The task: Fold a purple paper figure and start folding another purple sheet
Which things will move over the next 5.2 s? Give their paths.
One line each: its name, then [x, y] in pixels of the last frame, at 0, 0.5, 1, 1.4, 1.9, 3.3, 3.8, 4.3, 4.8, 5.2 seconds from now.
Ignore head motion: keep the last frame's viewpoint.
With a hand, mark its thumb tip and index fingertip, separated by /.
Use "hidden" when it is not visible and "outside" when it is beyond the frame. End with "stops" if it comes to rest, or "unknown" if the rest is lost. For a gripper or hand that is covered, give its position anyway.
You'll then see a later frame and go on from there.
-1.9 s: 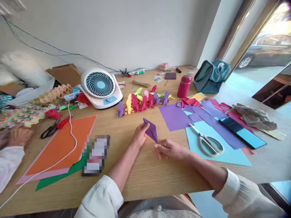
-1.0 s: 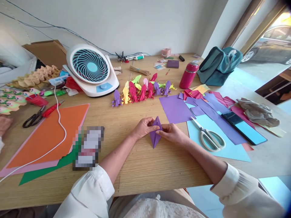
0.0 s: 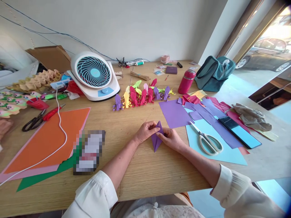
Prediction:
purple folded paper figure: [157, 137] [157, 138] [155, 138] [156, 139] [155, 140] [153, 145] stops

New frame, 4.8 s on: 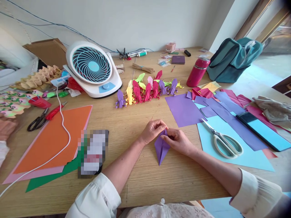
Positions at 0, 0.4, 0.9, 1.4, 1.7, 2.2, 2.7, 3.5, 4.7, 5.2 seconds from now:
purple folded paper figure: [161, 147] [162, 145] [162, 144] [163, 143] [163, 142] [162, 141] [165, 137] [164, 141] [172, 143] [163, 143]
left hand: [168, 125]/[167, 130] [168, 125]/[167, 131] [171, 127]/[164, 131] [169, 126]/[163, 129] [168, 126]/[162, 128] [168, 128]/[162, 129] [167, 132]/[160, 134] [167, 136]/[160, 137] [167, 149]/[170, 149] [163, 151]/[168, 151]
right hand: [161, 136]/[172, 140] [163, 136]/[173, 140] [162, 135]/[174, 139] [162, 133]/[172, 137] [161, 131]/[170, 136] [160, 131]/[172, 136] [166, 127]/[171, 131] [167, 132]/[170, 133] [180, 142]/[178, 140] [177, 152]/[167, 150]

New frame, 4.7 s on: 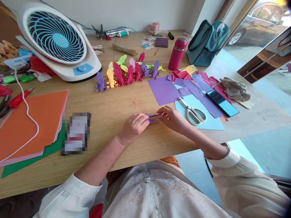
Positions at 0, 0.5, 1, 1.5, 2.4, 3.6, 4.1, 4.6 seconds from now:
purple folded paper figure: [152, 119] [144, 119] [144, 119] [143, 119] [142, 120] [143, 120] stops
left hand: [147, 123]/[150, 123] [144, 126]/[149, 126] [143, 126]/[146, 125] [144, 128]/[146, 126] [143, 126]/[144, 128] [142, 127]/[146, 125] [144, 127]/[146, 125] [146, 126]/[147, 125]
right hand: [159, 117]/[157, 116] [155, 125]/[148, 125] [155, 124]/[153, 126] [154, 124]/[152, 128] [153, 123]/[151, 126] [153, 123]/[151, 126] [154, 123]/[152, 125] [154, 122]/[154, 124]

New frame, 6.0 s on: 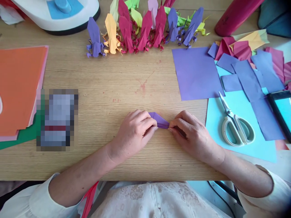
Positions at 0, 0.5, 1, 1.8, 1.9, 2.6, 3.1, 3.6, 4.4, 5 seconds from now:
right hand: [173, 127]/[171, 131] [174, 127]/[174, 130] [168, 126]/[171, 129] [182, 130]/[175, 130] [182, 135]/[172, 133] [178, 137]/[168, 131] [178, 136]/[170, 132] [173, 128]/[173, 131] stops

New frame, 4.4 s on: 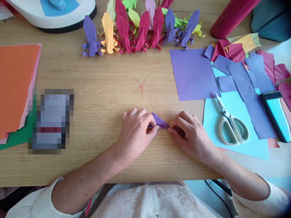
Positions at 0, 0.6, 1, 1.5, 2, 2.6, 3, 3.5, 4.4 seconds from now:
purple folded paper figure: [158, 121] [157, 120] [156, 119] [156, 119] [156, 119] [152, 119] [149, 119] [148, 118] [152, 119]
left hand: [156, 125]/[152, 128] [157, 126]/[152, 128] [156, 125]/[153, 128] [154, 123]/[152, 128] [153, 124]/[150, 124] [148, 125]/[149, 125] [140, 138]/[148, 128] [137, 138]/[149, 125] [140, 135]/[151, 125]
right hand: [172, 129]/[172, 131] [170, 128]/[168, 131] [167, 128]/[162, 132] [167, 127]/[163, 132] [166, 127]/[163, 131] [167, 133]/[157, 128] [167, 133]/[159, 130] [167, 132]/[158, 128] [169, 136]/[159, 130]

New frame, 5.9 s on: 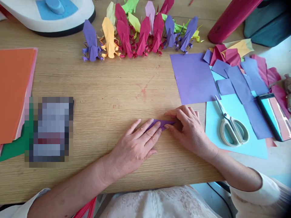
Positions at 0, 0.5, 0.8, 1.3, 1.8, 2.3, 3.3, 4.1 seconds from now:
purple folded paper figure: [159, 124] [160, 124] [159, 127] [158, 129] [158, 129] [158, 129] [158, 130] [158, 127]
left hand: [155, 148]/[164, 130] [156, 147]/[163, 131] [148, 143]/[160, 135] [147, 142]/[158, 136] [146, 143]/[159, 136] [146, 143]/[160, 136] [146, 142]/[160, 137] [152, 144]/[157, 139]
right hand: [168, 124]/[167, 117] [179, 127]/[172, 123] [177, 137]/[169, 136] [177, 138]/[169, 138] [175, 138]/[171, 141] [176, 138]/[168, 137] [184, 138]/[171, 132] [169, 142]/[158, 140]

